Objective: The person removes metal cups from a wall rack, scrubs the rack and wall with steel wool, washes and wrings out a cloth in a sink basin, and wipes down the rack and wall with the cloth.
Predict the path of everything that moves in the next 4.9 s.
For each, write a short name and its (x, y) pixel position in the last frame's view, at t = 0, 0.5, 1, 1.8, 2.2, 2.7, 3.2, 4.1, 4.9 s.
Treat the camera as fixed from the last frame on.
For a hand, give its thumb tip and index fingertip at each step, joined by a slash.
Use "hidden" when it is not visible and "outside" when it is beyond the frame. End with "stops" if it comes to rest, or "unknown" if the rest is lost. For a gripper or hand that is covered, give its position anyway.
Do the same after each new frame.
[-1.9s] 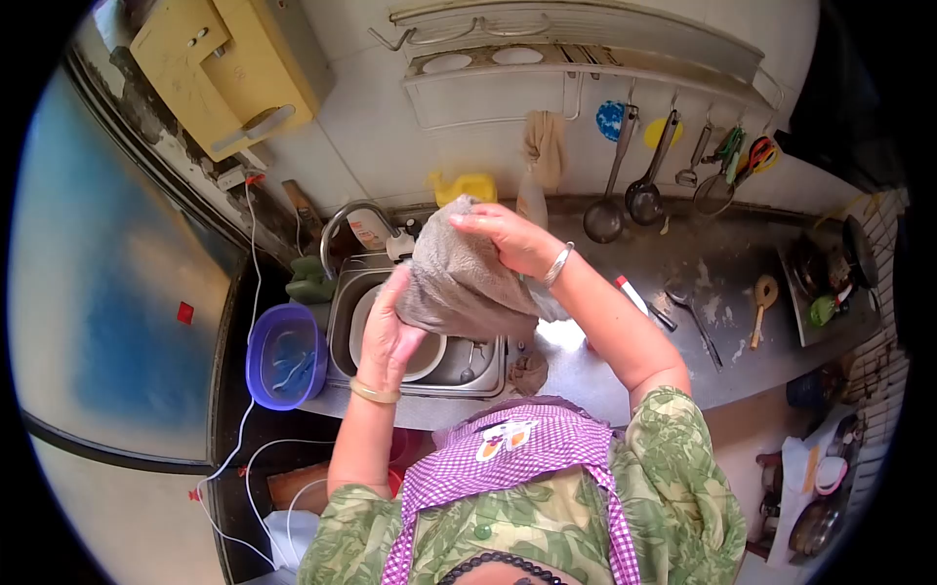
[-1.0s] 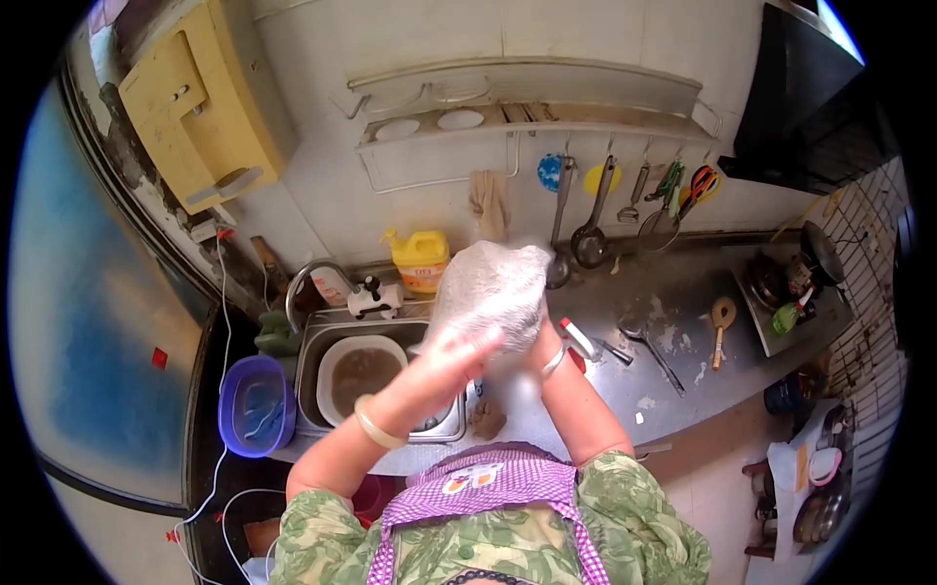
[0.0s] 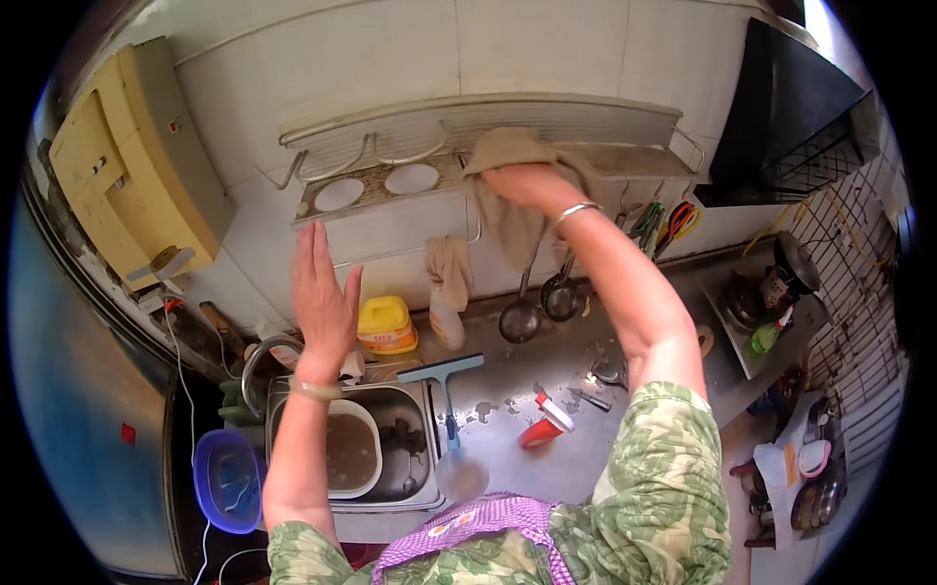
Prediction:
grey-beige cleaning cloth: (515, 183) (627, 173) (655, 180) (628, 167) (568, 169) (637, 178) (467, 167) (643, 118) (292, 122)
left hand: (355, 272)/(321, 230) (370, 232)/(341, 200) (374, 225)/(342, 199) (381, 225)/(346, 197) (378, 226)/(347, 197) (376, 227)/(347, 197) (367, 228)/(346, 198) (358, 229)/(341, 197) (347, 233)/(334, 204)
right hand: (491, 172)/(492, 172) (596, 161)/(594, 161) (646, 164)/(648, 161) (598, 156)/(599, 156) (570, 99)/(558, 105) (621, 149)/(632, 141) (448, 172)/(446, 162) (632, 93)/(646, 90) (279, 141)/(279, 129)

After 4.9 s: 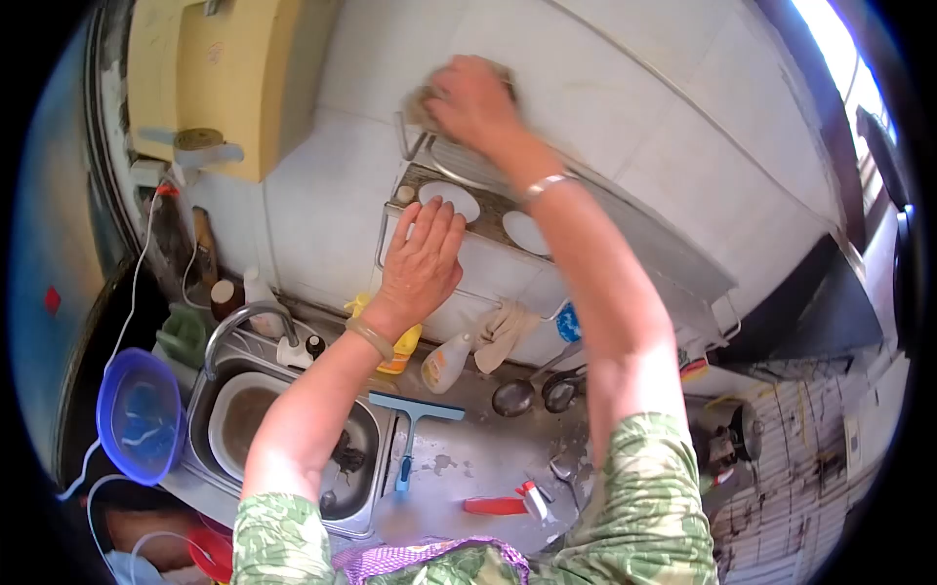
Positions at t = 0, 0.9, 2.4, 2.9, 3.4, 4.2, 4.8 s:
grey-beige cleaning cloth: (461, 95) (571, 78) (711, 92) (567, 3) (692, 85) (436, 16) (598, 87)
right hand: (433, 104)/(440, 91) (557, 90)/(566, 53) (720, 51)/(742, 40) outside (720, 51)/(737, 46) (430, 27)/(423, 17) (589, 98)/(573, 54)

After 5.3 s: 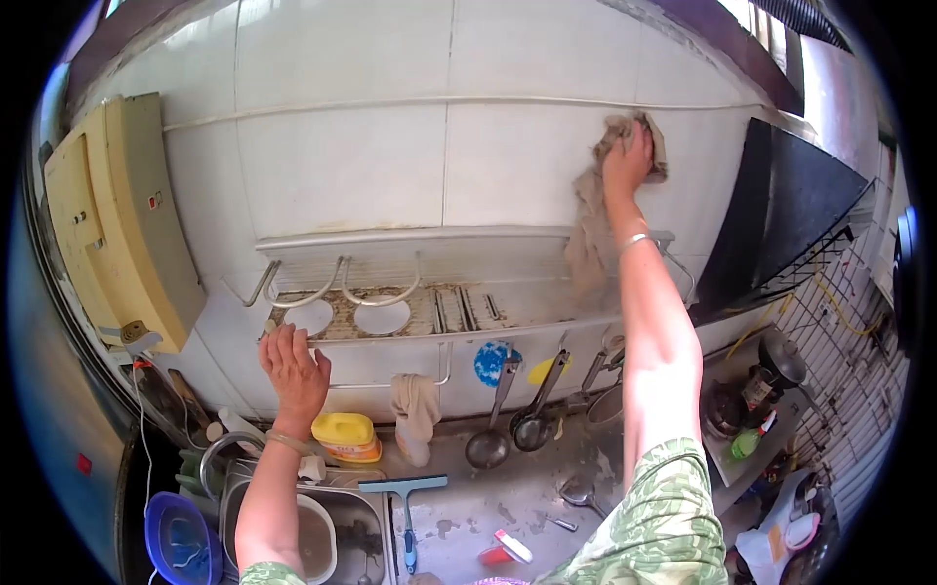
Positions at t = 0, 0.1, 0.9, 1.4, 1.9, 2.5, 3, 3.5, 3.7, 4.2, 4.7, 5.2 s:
grey-beige cleaning cloth: (608, 175) (598, 161) (595, 197) (614, 230) (449, 219) (592, 303) (625, 287) (633, 288) (604, 302) (641, 287) (583, 280) (560, 289)
left hand: (313, 353)/(302, 329) (314, 353)/(303, 329) (318, 352)/(312, 326) (320, 353)/(309, 327) (315, 356)/(309, 328) (318, 359)/(305, 330) (315, 360)/(305, 331) (318, 356)/(309, 326) (326, 366)/(318, 332) (525, 293)/(509, 306) (525, 296)/(512, 309) (514, 299)/(506, 306)
right hand: (603, 137)/(619, 115) (588, 133)/(601, 111) (580, 187)/(604, 163) (619, 203)/(643, 191) (445, 244)/(428, 235) (579, 283)/(578, 272) (627, 264)/(638, 257) (634, 279)/(644, 272) (613, 286)/(611, 263) (655, 257)/(661, 240) (575, 266)/(578, 253) (573, 263)/(568, 252)

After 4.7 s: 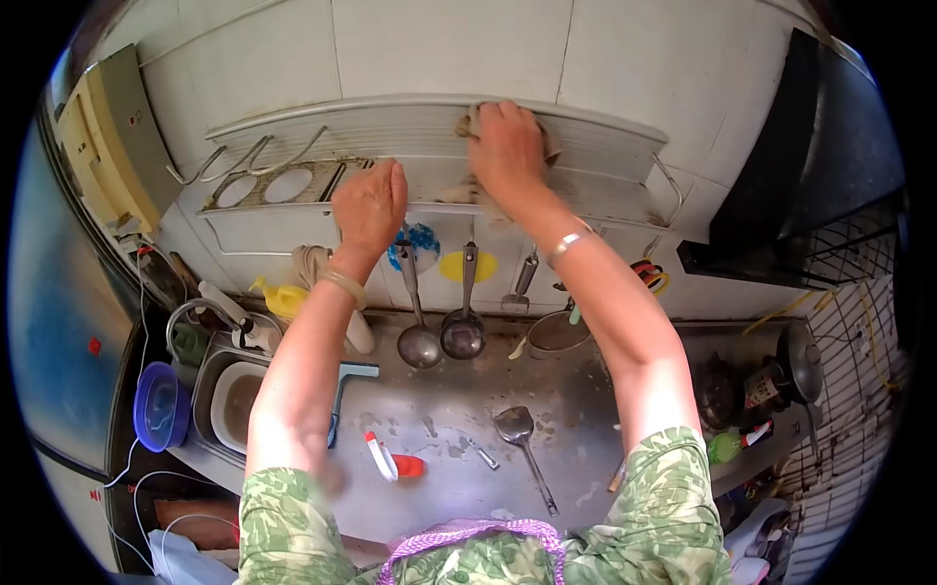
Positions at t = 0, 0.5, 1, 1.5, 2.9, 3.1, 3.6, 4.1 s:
grey-beige cleaning cloth: (490, 158) (463, 167) (656, 184) (655, 199) (596, 174) (643, 168) (682, 80) (644, 32)
right hand: (480, 139)/(485, 123) (482, 137)/(478, 124) (670, 148)/(679, 132) (665, 180)/(656, 169) (595, 144)/(602, 148) (646, 135)/(656, 145) (701, 3)/outside (631, 37)/outside

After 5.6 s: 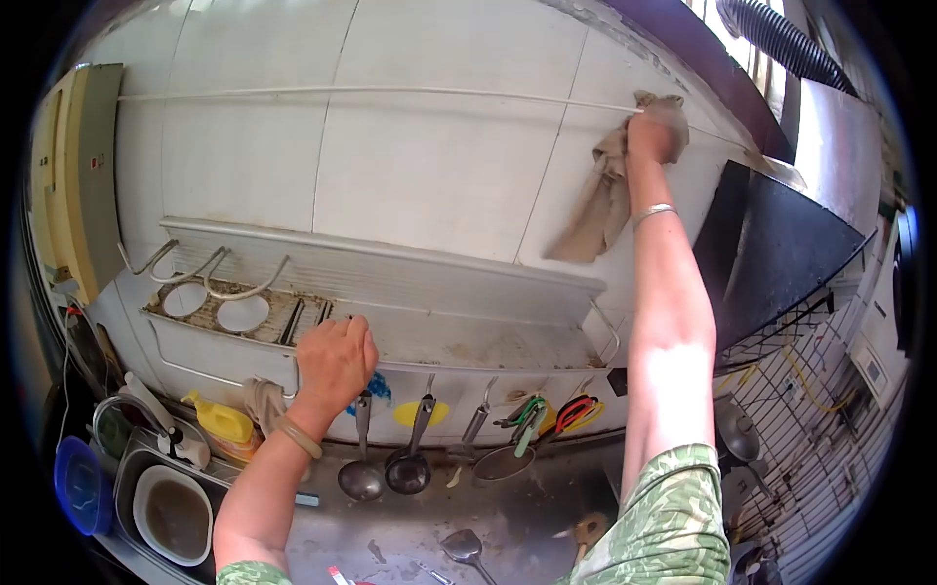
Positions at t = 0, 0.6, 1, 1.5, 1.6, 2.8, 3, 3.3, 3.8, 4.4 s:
grey-beige cleaning cloth: (618, 168) (503, 177) (466, 176) (544, 245) (547, 248) (649, 267) (638, 288) (613, 328) (624, 308) (617, 342)
right hand: (634, 107)/(652, 103) (496, 160)/(491, 124) (473, 211)/(453, 179) (539, 257)/(548, 230) (550, 259)/(555, 233) (641, 252)/(652, 232) (618, 296)/(627, 275) (590, 345)/(593, 327) (602, 323)/(606, 304) (595, 346)/(600, 333)

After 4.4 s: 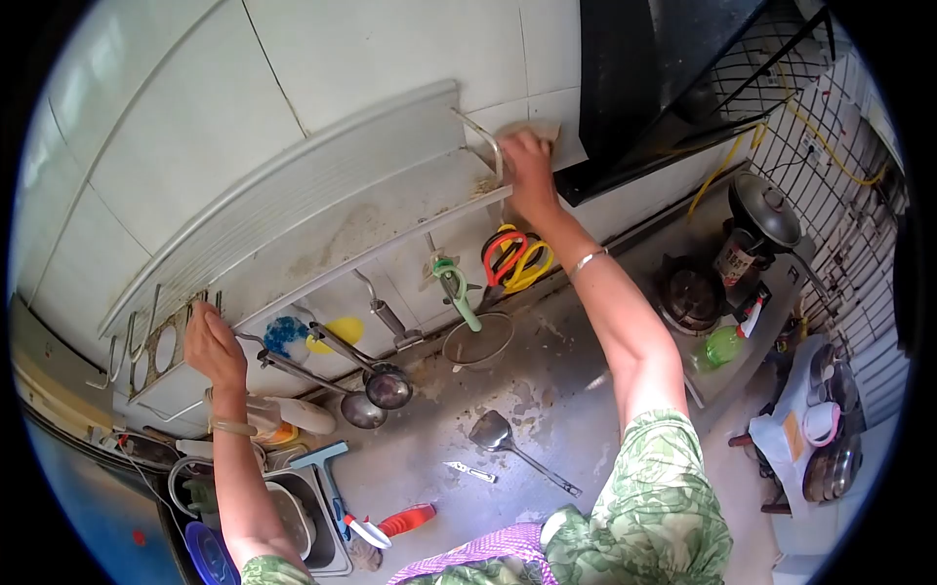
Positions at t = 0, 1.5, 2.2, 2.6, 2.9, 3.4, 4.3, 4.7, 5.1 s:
grey-beige cleaning cloth: (530, 142) (505, 114) (526, 81) (540, 164) (538, 196) (545, 170) (552, 143) (545, 133) (497, 174)
right hand: (502, 161)/(498, 142) (494, 140)/(473, 119) (496, 92)/(507, 57) (509, 189)/(521, 153) (519, 217)/(537, 188) (509, 192)/(532, 159) (511, 147)/(537, 122) (537, 124)/(535, 104) (489, 164)/(477, 174)

